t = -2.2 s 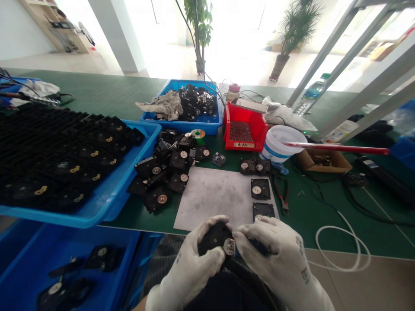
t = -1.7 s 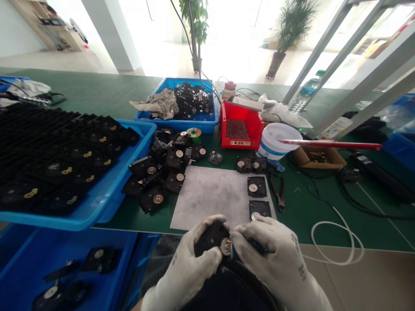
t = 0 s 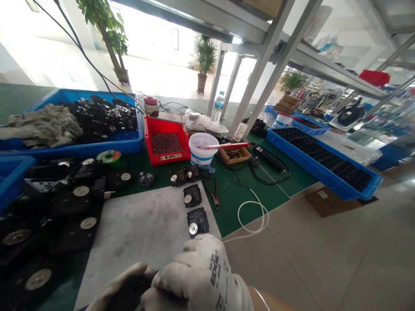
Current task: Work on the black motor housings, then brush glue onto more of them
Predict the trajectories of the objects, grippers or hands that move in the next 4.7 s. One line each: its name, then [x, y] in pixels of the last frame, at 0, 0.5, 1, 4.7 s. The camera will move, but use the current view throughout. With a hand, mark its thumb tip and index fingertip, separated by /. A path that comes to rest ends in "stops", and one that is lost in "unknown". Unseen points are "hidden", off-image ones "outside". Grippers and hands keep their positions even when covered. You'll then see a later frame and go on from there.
right hand: [137, 307]/[163, 294] [171, 268]/[160, 268] [168, 272]/[159, 281] unknown

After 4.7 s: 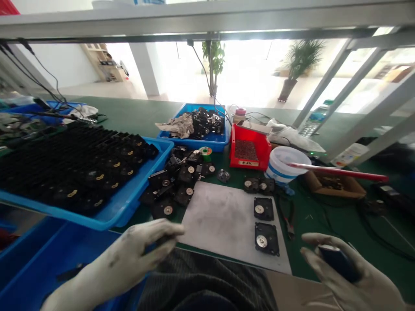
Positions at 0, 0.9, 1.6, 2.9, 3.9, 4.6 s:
black motor housing with silver disc: [252, 184] [253, 253] [226, 261] [240, 247] [229, 258] [226, 268]
small blue tester box with white cable: hidden [279, 241] [260, 262] [269, 249] hidden [263, 281]

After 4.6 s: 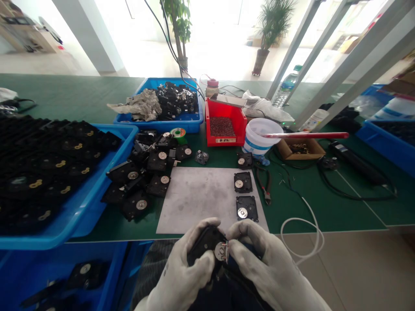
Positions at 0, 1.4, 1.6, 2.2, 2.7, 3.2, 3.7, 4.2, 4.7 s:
black motor housing with silver disc: [209, 247] [207, 249] [206, 248] [209, 249] [208, 252] [208, 254] stops
small blue tester box with white cable: [243, 251] [240, 252] [240, 252] [237, 248] [235, 253] [236, 255] [235, 257] stops
right hand: [228, 245]/[228, 248] [227, 249]/[226, 251] [231, 234]/[226, 244] [239, 232]/[228, 228] [235, 235]/[221, 228] [234, 236]/[220, 232] [234, 235]/[221, 235] stops

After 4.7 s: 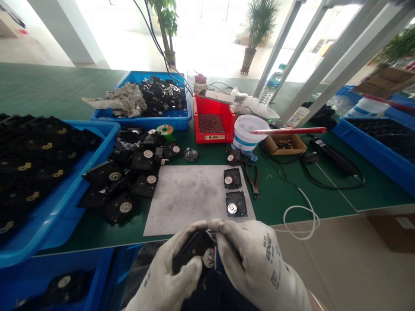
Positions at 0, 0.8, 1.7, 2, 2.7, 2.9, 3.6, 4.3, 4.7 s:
black motor housing with silver disc: [196, 254] [191, 247] [180, 231] stops
small blue tester box with white cable: [222, 254] [213, 249] [196, 234] stops
left hand: [204, 253]/[207, 224] [199, 243]/[202, 221] [185, 227]/[191, 210] [186, 226]/[192, 211] [187, 226]/[192, 210] [186, 226]/[191, 211] [186, 227]/[192, 211] [185, 230]/[192, 211] [184, 231]/[191, 212]
right hand: [222, 234]/[211, 235] [214, 229]/[206, 231] [197, 217]/[192, 216] [198, 217]/[193, 217] [199, 217]/[194, 217] [199, 217]/[193, 215] [199, 216]/[191, 213] stops

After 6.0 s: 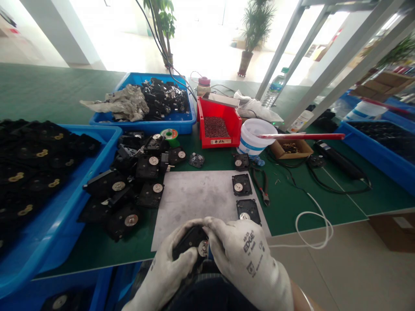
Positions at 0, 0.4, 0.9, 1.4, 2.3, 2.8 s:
small blue tester box with white cable: [211, 250] [210, 249] [220, 244] [221, 239] [218, 244] [218, 243]
right hand: [213, 231]/[204, 224] [213, 230]/[205, 226] [206, 246]/[211, 221] [228, 234]/[217, 233] [214, 234]/[212, 241] [215, 234]/[212, 242]

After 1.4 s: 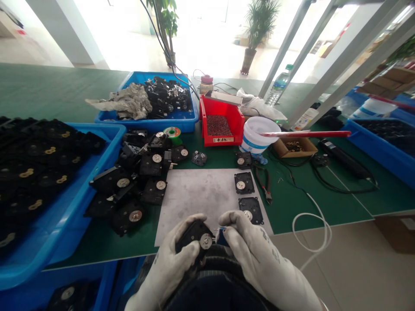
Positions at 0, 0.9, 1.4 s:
right hand: [231, 231]/[219, 229] [217, 231]/[214, 238] [217, 231]/[214, 239]

